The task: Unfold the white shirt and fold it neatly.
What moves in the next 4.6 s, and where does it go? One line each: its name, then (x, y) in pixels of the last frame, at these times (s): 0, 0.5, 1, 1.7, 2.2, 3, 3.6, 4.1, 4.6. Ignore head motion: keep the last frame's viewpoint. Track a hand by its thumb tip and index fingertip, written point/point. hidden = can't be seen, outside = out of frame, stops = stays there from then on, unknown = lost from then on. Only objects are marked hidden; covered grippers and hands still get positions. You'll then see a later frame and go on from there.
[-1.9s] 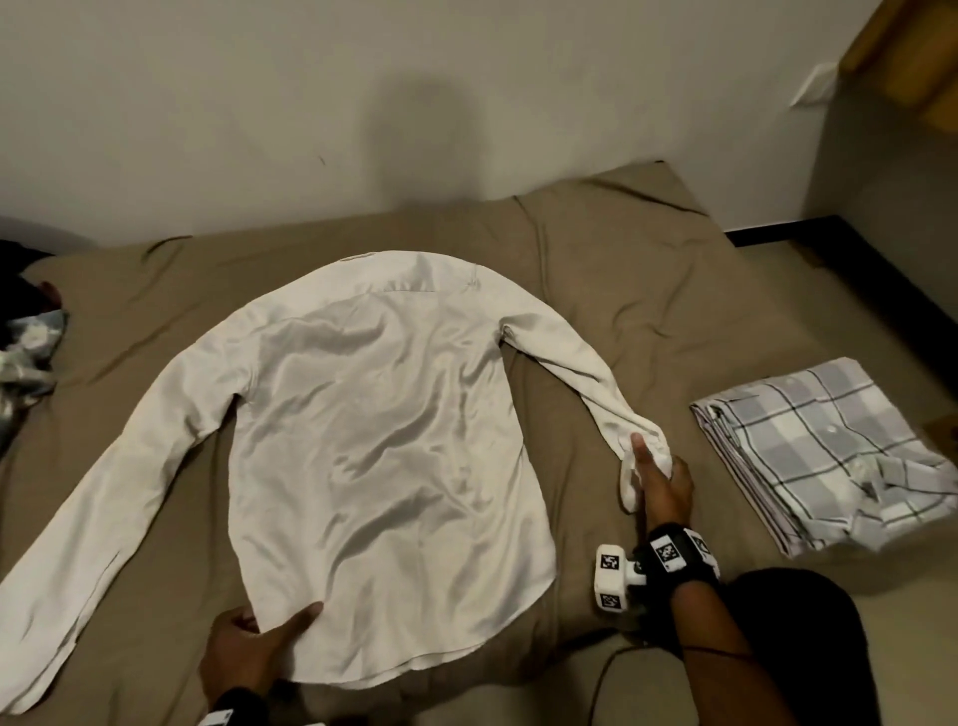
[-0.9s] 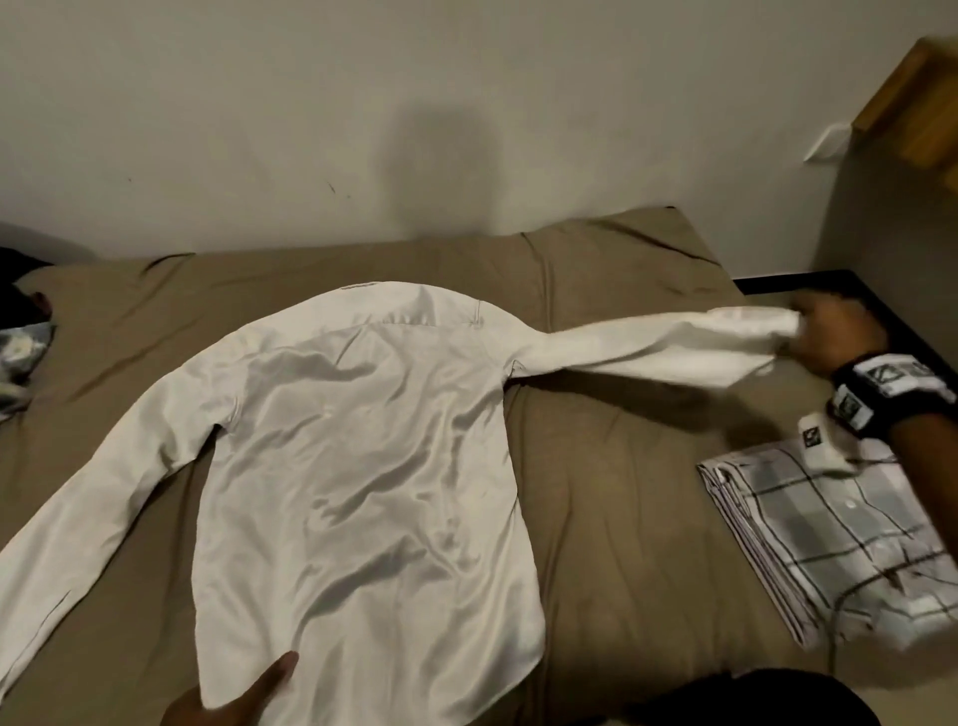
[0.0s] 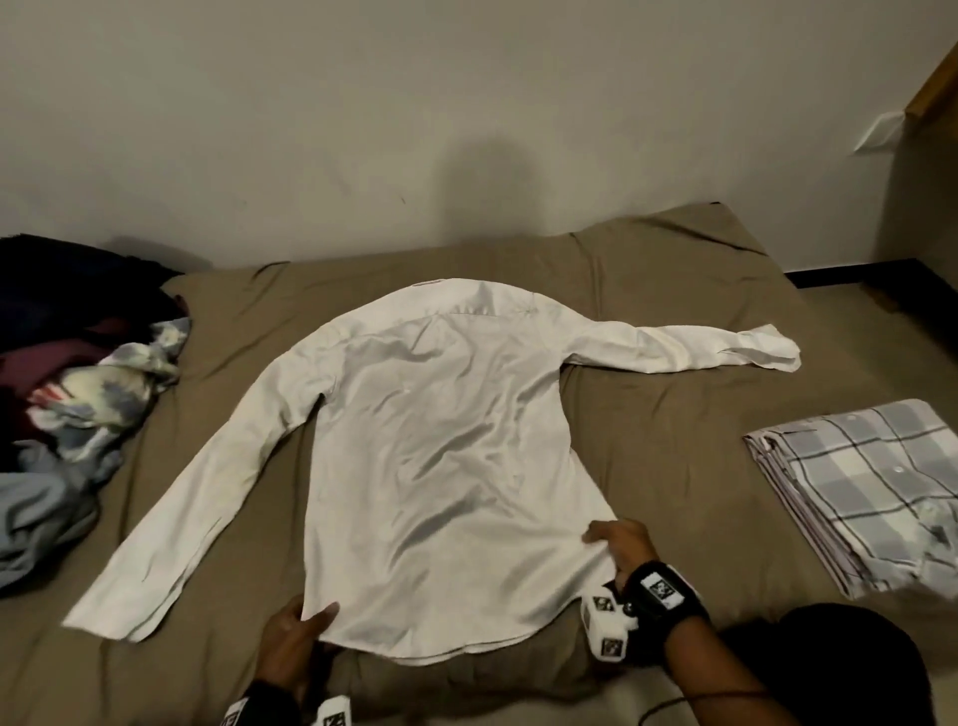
white long-sleeved shirt: (446, 461) (451, 476) (454, 479) (461, 482) (459, 478) (451, 467) (454, 465) (448, 442) (447, 427)
left hand: (343, 611)/(338, 604) (333, 662)/(313, 695) (400, 652)/(407, 651) (381, 658)/(388, 699) (319, 689)/(316, 696) (380, 606)/(313, 572) (373, 474)/(317, 448) (349, 417)/(321, 379) (392, 373)/(362, 331)
right hand: (575, 544)/(575, 539) (614, 573)/(625, 579) (564, 599)/(566, 590) (614, 598)/(619, 603) (635, 607)/(640, 613) (574, 563)/(606, 526) (544, 444)/(578, 406) (528, 382)/(543, 348) (513, 382)/(505, 311)

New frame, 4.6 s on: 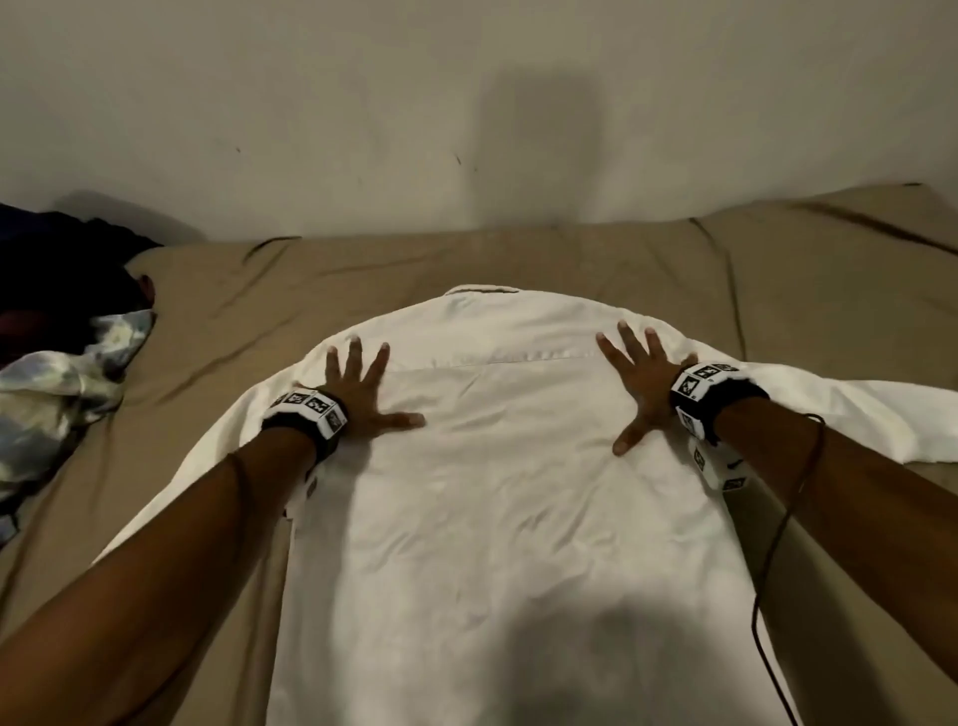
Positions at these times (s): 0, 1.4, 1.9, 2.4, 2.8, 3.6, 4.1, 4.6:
white long-sleeved shirt: (501, 516) (497, 646) (411, 592) outside outside outside (576, 710) (580, 671)
left hand: (424, 423)/(385, 349) outside unknown
right hand: (613, 457)/(600, 335) outside/(340, 689) outside (62, 524)/(25, 517) (261, 144)/(190, 80) (792, 75)/outside (892, 194)/(785, 102) (864, 488)/(848, 430)

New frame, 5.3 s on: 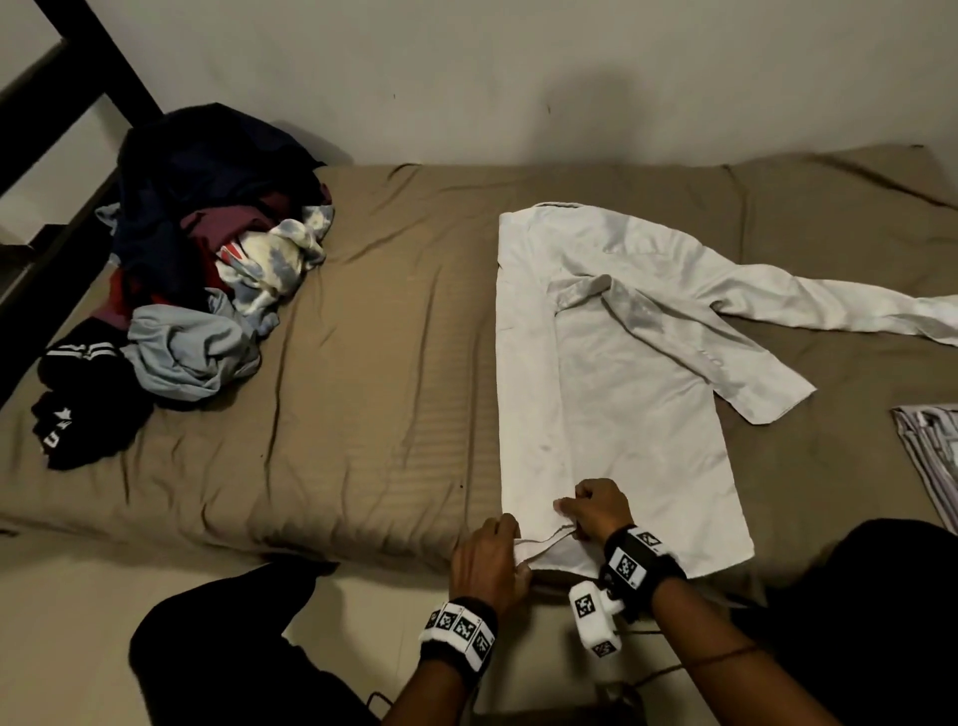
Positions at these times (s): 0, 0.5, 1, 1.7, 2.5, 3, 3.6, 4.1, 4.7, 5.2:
left hand: (527, 586)/(518, 554) (517, 549)/(511, 537) (497, 533)/(487, 527) (517, 543)/(499, 563) unknown
right hand: (553, 508)/(583, 510) (561, 506)/(564, 495) (551, 521)/(546, 503) (557, 545)/(546, 542) unknown

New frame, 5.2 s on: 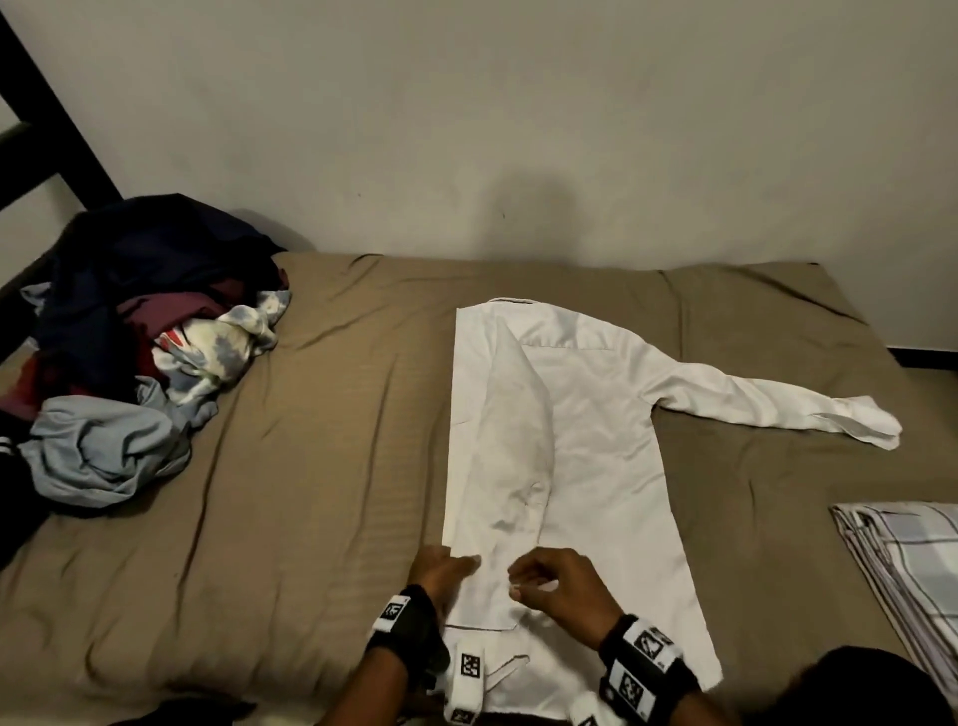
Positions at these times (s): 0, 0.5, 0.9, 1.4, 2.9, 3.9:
white long-sleeved shirt: (561, 486) (561, 484) (559, 488) (557, 483) (549, 443) (560, 495)
left hand: (482, 561)/(478, 564) (464, 587)/(468, 579) (451, 611)/(454, 596) (447, 618)/(460, 624) (451, 565)/(465, 579) (499, 660)/(432, 572)
right hand: (513, 599)/(513, 580) (522, 582)/(537, 576) (521, 620)/(528, 601) (485, 559)/(501, 499) (435, 363)/(451, 328) (631, 624)/(664, 597)

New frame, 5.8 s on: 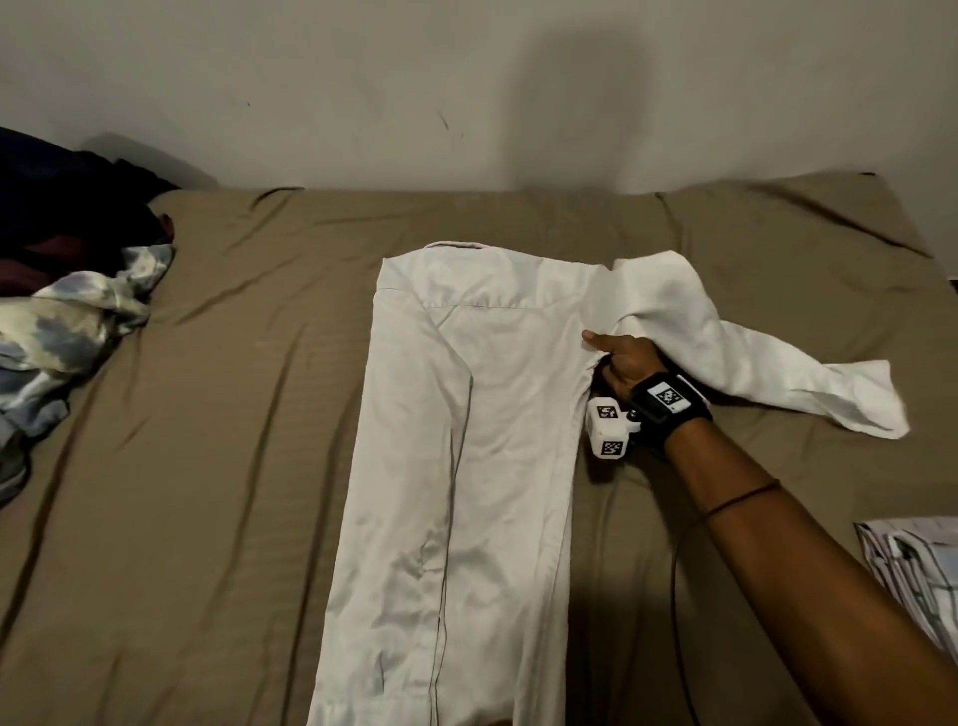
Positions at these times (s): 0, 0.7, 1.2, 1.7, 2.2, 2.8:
white long-sleeved shirt: hidden hidden (438, 514) (438, 531) (446, 526) (453, 473)

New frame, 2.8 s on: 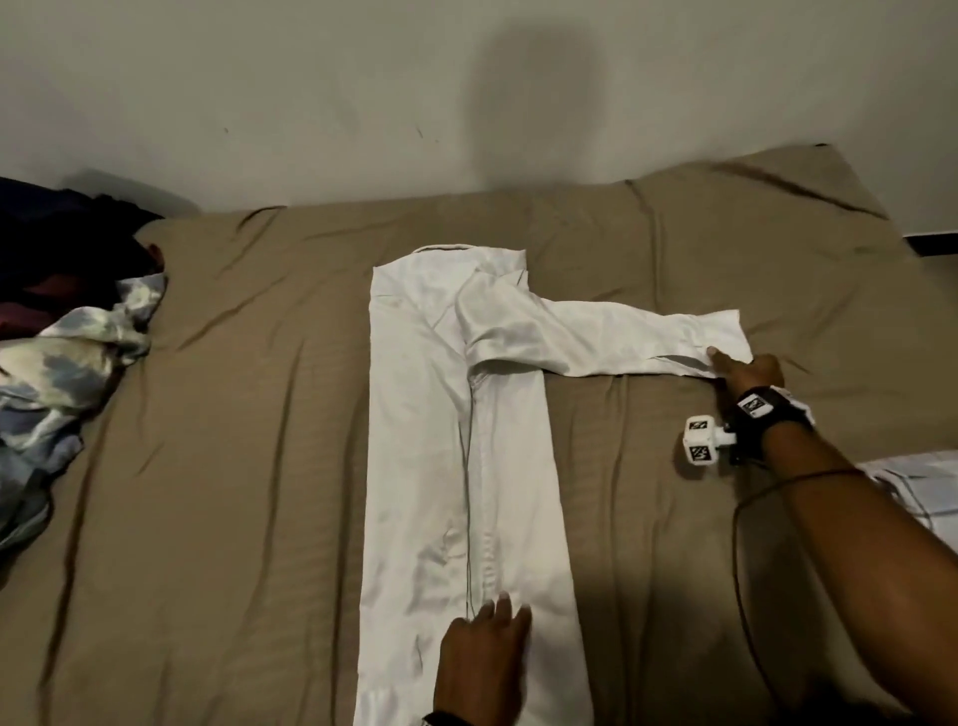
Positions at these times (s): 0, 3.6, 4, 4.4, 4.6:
white long-sleeved shirt: (464, 464) hidden (464, 493) (455, 491) (453, 483)

